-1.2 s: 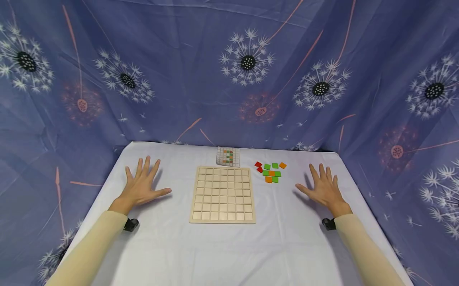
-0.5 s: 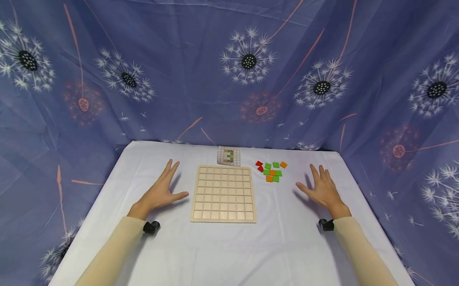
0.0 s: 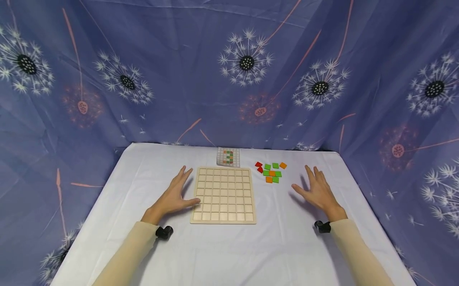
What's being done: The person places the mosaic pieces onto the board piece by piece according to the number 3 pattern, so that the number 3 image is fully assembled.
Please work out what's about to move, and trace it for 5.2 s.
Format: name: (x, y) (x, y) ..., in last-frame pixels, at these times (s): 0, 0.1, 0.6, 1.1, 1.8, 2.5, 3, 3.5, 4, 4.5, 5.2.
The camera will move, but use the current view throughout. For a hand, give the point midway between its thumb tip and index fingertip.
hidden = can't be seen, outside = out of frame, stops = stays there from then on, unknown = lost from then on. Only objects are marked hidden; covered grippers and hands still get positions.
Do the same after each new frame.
left hand: (195, 186) (198, 188) (201, 192) (201, 194) stops

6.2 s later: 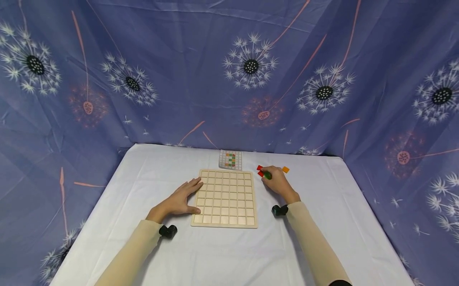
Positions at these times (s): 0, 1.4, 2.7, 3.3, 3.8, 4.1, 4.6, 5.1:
red quarter-circle mosaic piece: (261, 174) (260, 176) (257, 175) (247, 176) (241, 178) (238, 180) (235, 181) (234, 181)
right hand: (262, 175) (260, 177) (257, 176) (248, 177) (241, 180) (238, 181) (236, 182) (235, 183)

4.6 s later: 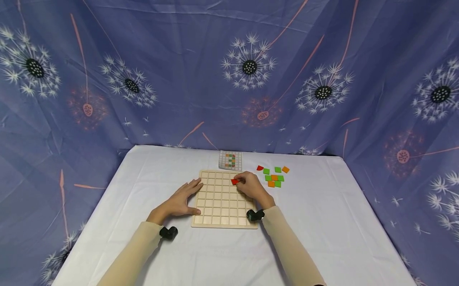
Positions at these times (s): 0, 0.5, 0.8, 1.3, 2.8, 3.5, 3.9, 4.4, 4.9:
right hand: (236, 183) (235, 184) (234, 184) (233, 184) (236, 179) (249, 175) (258, 173) (266, 172) (265, 170)

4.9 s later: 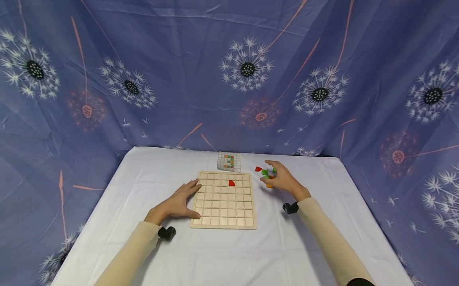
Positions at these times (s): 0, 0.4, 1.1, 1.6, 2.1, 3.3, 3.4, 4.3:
green square mosaic piece: (265, 172) (265, 172) (265, 172) (264, 173) (264, 172) (251, 171) (248, 171) (230, 178)
right hand: (263, 171) (262, 169) (261, 171) (263, 173) (263, 173) (249, 172) (247, 172) (227, 180)

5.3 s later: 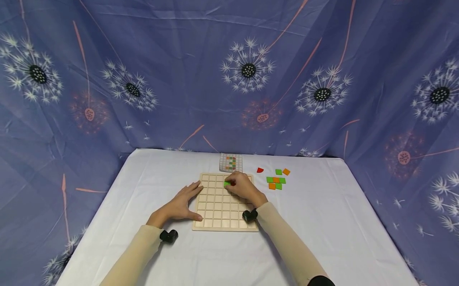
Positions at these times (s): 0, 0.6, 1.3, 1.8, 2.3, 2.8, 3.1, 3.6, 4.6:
right hand: (224, 185) (223, 187) (224, 187) (224, 186) (228, 182) (242, 176) (247, 175) (257, 173) (284, 168)

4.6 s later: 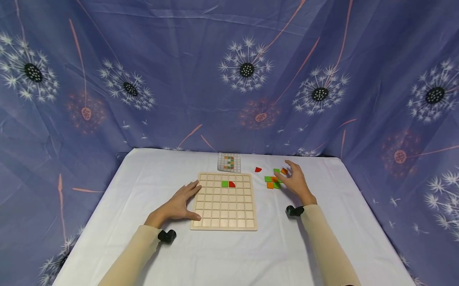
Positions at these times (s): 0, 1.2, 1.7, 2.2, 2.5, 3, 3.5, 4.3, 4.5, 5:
orange square mosaic piece: (284, 172) (284, 171) (284, 171) (284, 171) (284, 172) (284, 171) (276, 171) (252, 177) (248, 178) (241, 178)
right hand: (282, 167) (287, 172) (288, 173) (288, 173) (287, 173) (285, 173) (277, 172) (253, 178) (248, 179) (241, 180)

